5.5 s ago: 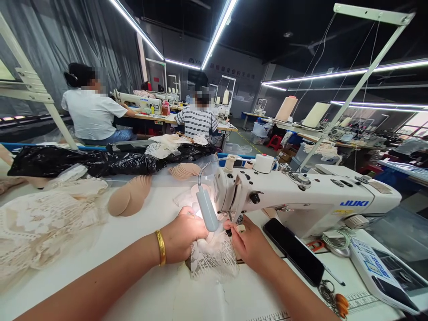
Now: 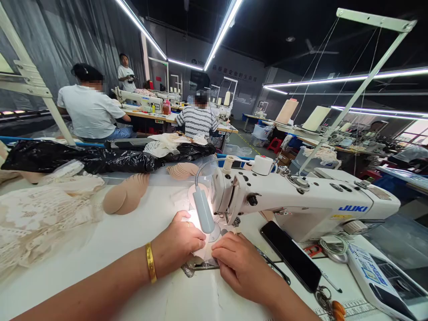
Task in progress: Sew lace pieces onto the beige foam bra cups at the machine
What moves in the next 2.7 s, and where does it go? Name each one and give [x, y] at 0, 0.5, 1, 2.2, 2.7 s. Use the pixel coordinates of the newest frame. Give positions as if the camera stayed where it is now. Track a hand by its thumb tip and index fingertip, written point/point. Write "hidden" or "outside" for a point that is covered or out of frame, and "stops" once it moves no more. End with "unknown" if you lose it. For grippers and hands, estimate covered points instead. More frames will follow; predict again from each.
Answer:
cream lace piece: [187, 209] [184, 212] [185, 220] [180, 195] [165, 232]
beige foam bra cup: [204, 250] [205, 247] [204, 241] [187, 205] [187, 224]
left hand: [187, 244]/[191, 252] [198, 239]/[197, 251] [203, 251]/[194, 264] [178, 165]/[177, 169] [191, 249]/[196, 259]
right hand: [223, 259]/[213, 263] [223, 259]/[210, 260] [222, 256]/[209, 257] [220, 241]/[210, 232] [220, 240]/[210, 231]

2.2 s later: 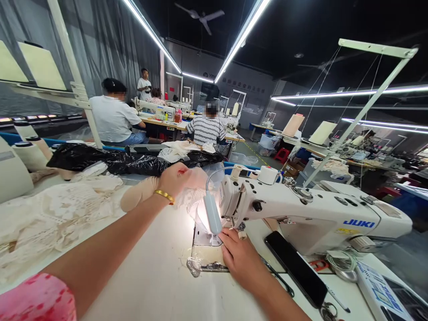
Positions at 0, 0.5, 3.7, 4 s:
black thread snips: [280, 280] [280, 280] [274, 287] [220, 312]
cream lace piece: [191, 198] [176, 231] [110, 267] hidden
beige foam bra cup: [197, 208] [195, 226] hidden hidden
left hand: [191, 170]/[189, 174] [198, 250]/[202, 260] [148, 228]/[146, 230] unknown
right hand: [225, 245]/[216, 236] [226, 244]/[216, 235] [271, 290]/[263, 281] [210, 319]/[217, 285]

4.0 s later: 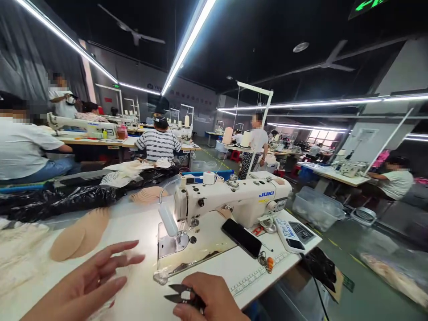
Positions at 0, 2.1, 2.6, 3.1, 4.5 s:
black thread snips: [185, 296] [229, 254] stops
stack of beige foam cups: [148, 194] [148, 194] [154, 195] hidden [112, 247]
cream lace piece: hidden outside [122, 301] [136, 285] [160, 305]
right hand: [179, 309]/[183, 280] [145, 287]/[139, 298] [152, 267]/[157, 270] [148, 280]/[151, 281] [160, 262]/[156, 261]

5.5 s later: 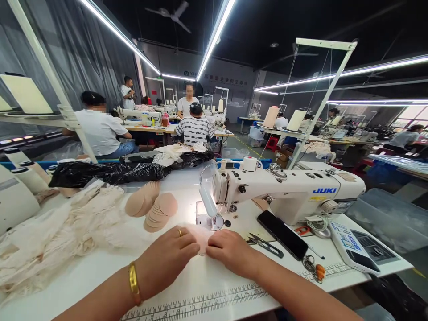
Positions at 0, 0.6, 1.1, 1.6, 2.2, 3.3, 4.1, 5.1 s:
cream lace piece: [199, 245] [209, 238] [211, 236] [207, 235] [199, 212] [173, 250] [180, 265] [221, 285]
beige foam bra cup: [199, 238] [211, 231] [212, 231] [210, 226] [207, 221] [195, 258] [207, 271] [219, 255]
left hand: [188, 247]/[193, 259] [204, 235]/[206, 243] [209, 233]/[214, 236] [210, 226]/[212, 234] [212, 221]/[213, 227] [195, 265]/[206, 269] unknown
right hand: [210, 248]/[209, 254] [224, 235]/[214, 238] [225, 236]/[216, 239] [226, 234]/[216, 234] [227, 232]/[218, 231] [204, 259]/[208, 240] [214, 272]/[223, 239] [220, 243]/[217, 249]

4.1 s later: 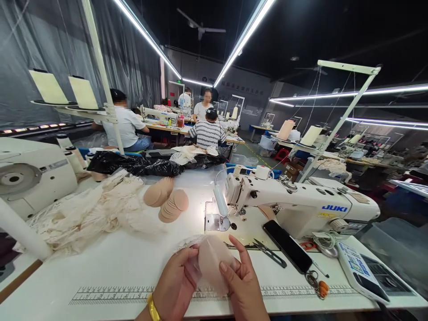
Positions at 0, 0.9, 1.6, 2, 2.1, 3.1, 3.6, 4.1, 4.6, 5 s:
cream lace piece: [192, 251] [226, 276] [227, 263] [228, 263] [228, 263] [223, 247] [223, 234] [223, 235] [215, 219] [228, 225]
beige foam bra cup: [215, 261] [226, 250] [224, 239] [224, 238] [224, 238] [222, 231] [219, 223] [219, 224] [218, 232] [217, 234]
right hand: [223, 261]/[230, 237] [228, 239]/[224, 244] [235, 230]/[225, 232] [233, 229]/[225, 230] [233, 229]/[225, 230] [237, 231]/[233, 238] [239, 222]/[231, 221] [239, 221]/[234, 220] [230, 231]/[229, 236] [241, 222]/[241, 231]

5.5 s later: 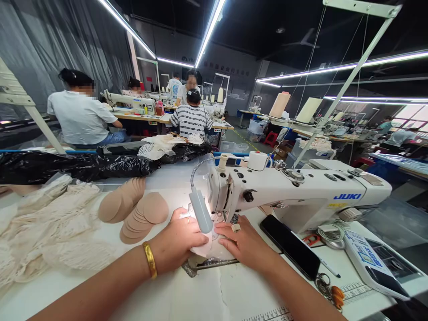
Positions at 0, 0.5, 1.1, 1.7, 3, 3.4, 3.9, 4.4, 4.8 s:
cream lace piece: [197, 221] [194, 215] [192, 215] [191, 216] [194, 218] [193, 210] hidden hidden hidden
beige foam bra cup: [204, 245] [200, 240] [201, 239] [201, 243] [201, 239] [195, 218] [183, 225] stops
cream lace piece: hidden hidden hidden hidden hidden hidden hidden [130, 316] outside
right hand: [220, 239]/[214, 235] [220, 240]/[214, 229] [228, 230]/[224, 230] [227, 232]/[223, 231] [219, 246]/[213, 251] [220, 239]/[213, 239] [220, 247]/[211, 249] outside outside

